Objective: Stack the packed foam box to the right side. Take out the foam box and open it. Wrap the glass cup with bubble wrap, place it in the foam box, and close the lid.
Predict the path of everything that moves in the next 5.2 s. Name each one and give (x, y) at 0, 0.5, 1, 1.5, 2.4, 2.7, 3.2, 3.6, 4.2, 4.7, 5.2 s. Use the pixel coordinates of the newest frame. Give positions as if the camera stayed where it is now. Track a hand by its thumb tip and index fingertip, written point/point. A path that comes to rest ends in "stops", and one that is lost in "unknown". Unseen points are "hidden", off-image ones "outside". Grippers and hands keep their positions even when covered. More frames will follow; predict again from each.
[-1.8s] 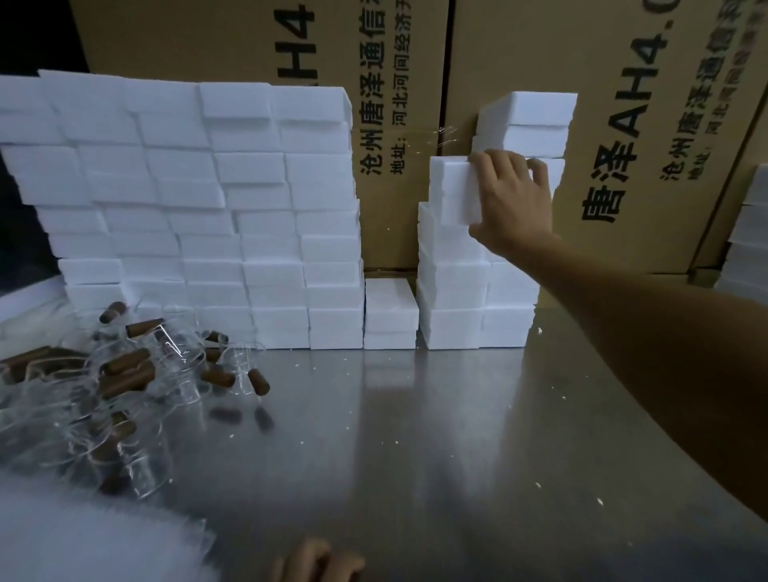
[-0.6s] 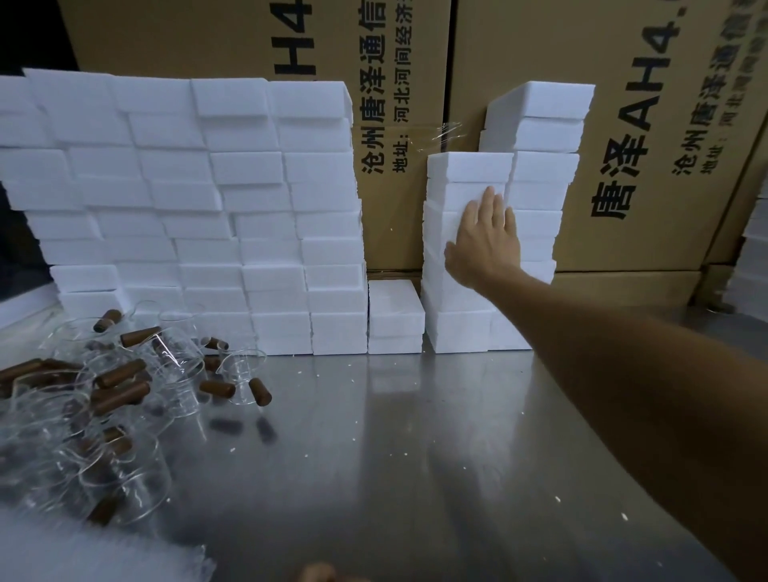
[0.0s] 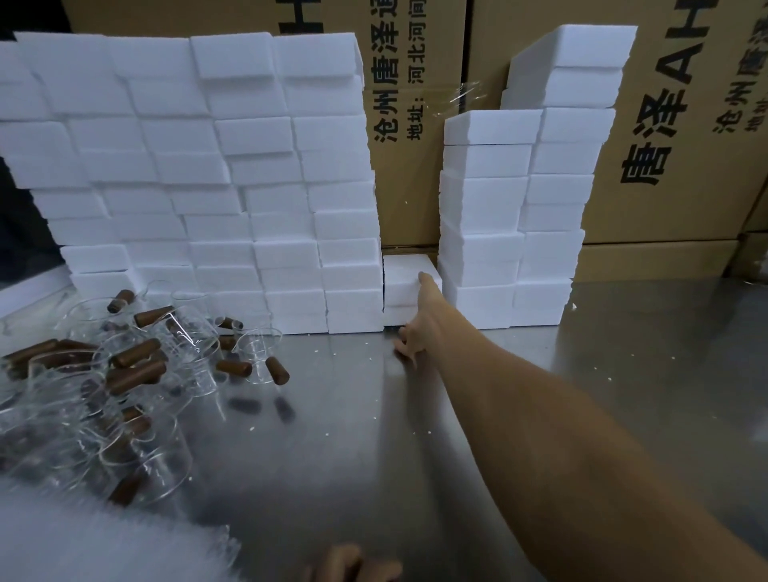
white foam box lid: hidden hidden (463, 397) (434, 573) outside (452, 575) (414, 575) stops
white foam box base: hidden hidden (450, 458) outside outside stops
glass cup with wooden handle: (260, 356) (260, 356) (260, 356) (260, 356) (260, 356) (260, 356) (260, 356) (260, 356) (254, 354) (288, 348) (499, 551)

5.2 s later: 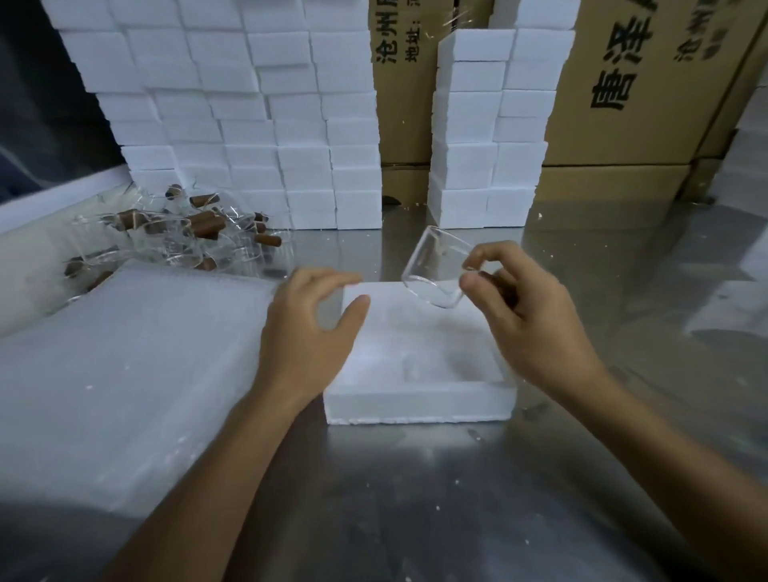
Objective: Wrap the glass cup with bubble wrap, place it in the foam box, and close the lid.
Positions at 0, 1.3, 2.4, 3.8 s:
glass cup with wooden handle: (439, 268) (482, 294) (558, 281) (540, 271)
clear bubble wrap bag: (132, 366) (133, 351) (311, 304) (303, 260)
left hand: (367, 294)/(362, 270) (231, 307)/(221, 312) (350, 300)/(337, 319) (320, 314)/(303, 249)
right hand: (462, 274)/(463, 273) (452, 334)/(479, 266) (514, 274)/(559, 302) (495, 287)/(511, 292)

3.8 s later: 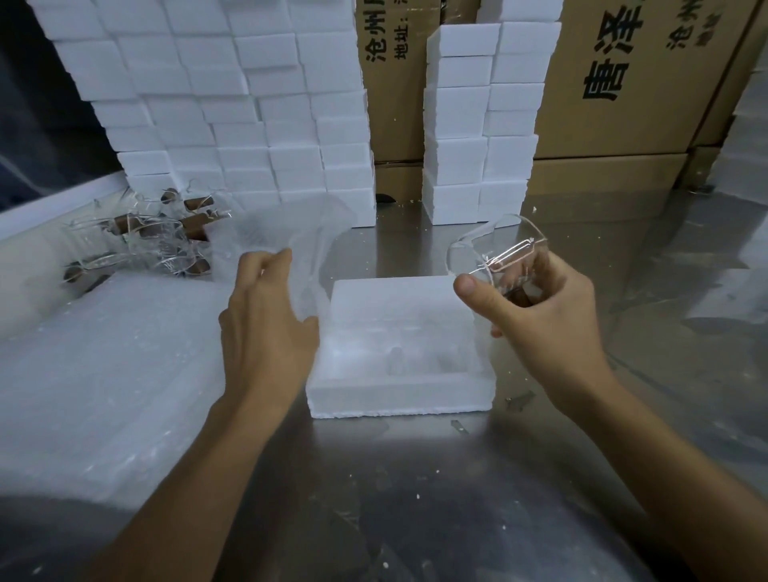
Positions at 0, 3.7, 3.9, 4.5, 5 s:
glass cup with wooden handle: (494, 260) (364, 319) (335, 303) (390, 314) (410, 321)
clear bubble wrap bag: (286, 258) (427, 312) (403, 292) (430, 234) (449, 261)
left hand: (306, 311)/(286, 248) (382, 275)/(372, 274) (345, 261)/(348, 257) (383, 263)/(380, 245) (407, 290)/(403, 266)
right hand: (467, 279)/(490, 284) (398, 308)/(401, 282) (521, 226)/(477, 226) (414, 293)/(409, 287) (458, 277)/(454, 288)

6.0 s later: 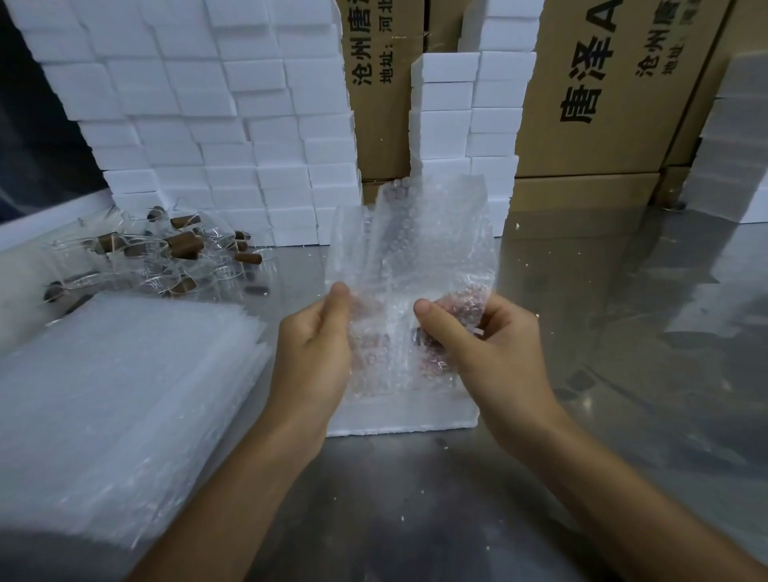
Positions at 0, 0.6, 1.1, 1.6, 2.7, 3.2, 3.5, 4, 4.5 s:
glass cup with wooden handle: (386, 346) (370, 349) (375, 341) (396, 343) (422, 348) (433, 360) (397, 323) (396, 340) (401, 347)
clear bubble wrap bag: (410, 294) (372, 306) (369, 307) (391, 316) (422, 324) (439, 348) (414, 311) (396, 333) (401, 344)
left hand: (342, 278)/(377, 311) (299, 277)/(345, 273) (299, 271)/(356, 265) (338, 273)/(380, 268) (440, 343)/(426, 283) (480, 412)/(439, 391) (444, 339)/(391, 272) (440, 373)/(411, 310) (448, 383)/(422, 312)
right hand: (421, 305)/(427, 325) (419, 307)/(424, 278) (417, 310)/(420, 351) (441, 280)/(460, 346) (468, 279)/(484, 337) (471, 276)/(492, 340) (469, 271)/(423, 288) (431, 328)/(393, 323) (410, 316)/(411, 323)

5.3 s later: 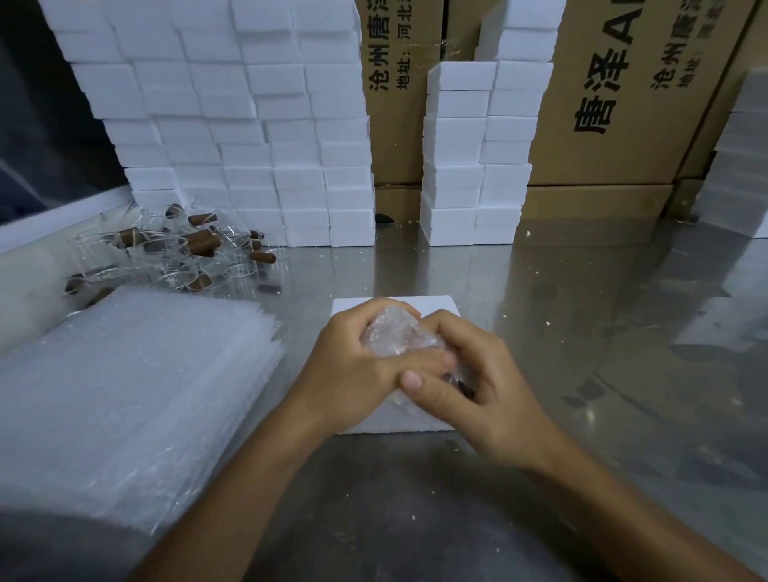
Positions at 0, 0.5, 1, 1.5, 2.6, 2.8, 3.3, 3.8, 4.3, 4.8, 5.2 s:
white foam box base: (398, 416) (398, 416) (398, 416) (398, 416) (398, 416) (398, 416) (398, 416) (398, 416) (398, 416) (398, 416) (424, 389)
glass cup with wooden handle: (402, 344) (429, 329) (435, 335) (428, 317) (429, 338) (423, 336) (420, 328) (432, 314) (404, 322) (382, 344) (380, 344)
clear bubble wrap bag: (402, 340) (429, 326) (437, 332) (430, 315) (435, 338) (430, 336) (427, 328) (437, 312) (411, 321) (388, 343) (386, 343)
left hand: (446, 364)/(426, 332) (390, 315)/(435, 314) (413, 324)/(437, 317) (401, 313)/(420, 296) (416, 378)/(422, 295) (419, 374)/(413, 295) (413, 363)/(405, 289) (430, 351)/(399, 268) (395, 361)/(381, 299) (405, 371)/(377, 307) (406, 372)/(373, 322)
right hand: (393, 367)/(399, 356) (409, 382)/(413, 317) (432, 358)/(412, 317) (420, 333)/(426, 292) (428, 382)/(423, 287) (421, 378)/(427, 274) (429, 369)/(443, 297) (436, 348)/(445, 298) (461, 317)/(453, 294) (432, 350)/(432, 325) (437, 340)/(442, 316)

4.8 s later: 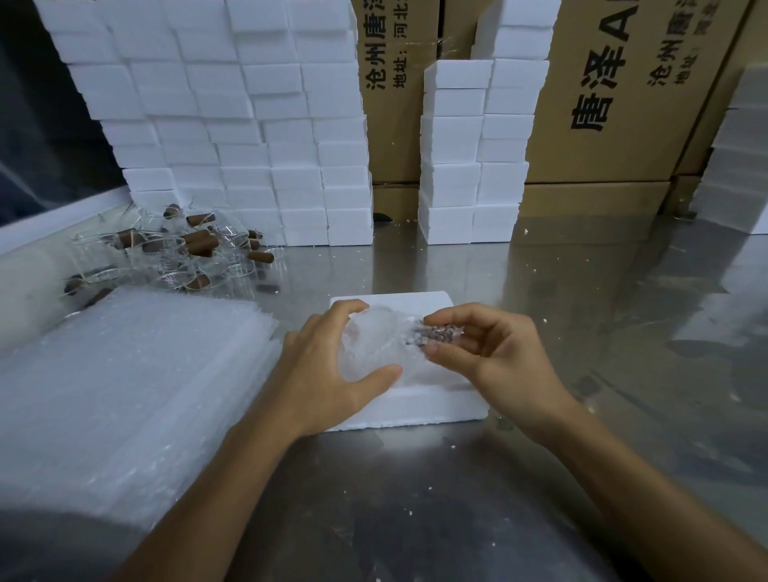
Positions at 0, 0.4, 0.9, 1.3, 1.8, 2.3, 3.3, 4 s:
white foam box lid: (398, 306) (398, 306) (398, 306) (398, 306) (398, 306) (398, 306) (415, 290) (418, 337)
left hand: (402, 369)/(374, 305) (403, 370)/(370, 320) (399, 357)/(363, 297) (404, 355)/(373, 307) (402, 368)/(372, 321) (401, 366)/(371, 318) (304, 280)/(327, 283) (357, 321)/(333, 343)
right hand: (428, 347)/(429, 323) (433, 338)/(438, 314) (436, 344)/(438, 326) (439, 351)/(438, 334) (444, 349)/(442, 337) (442, 350)/(440, 335) (517, 284)/(506, 267) (493, 315)/(481, 318)

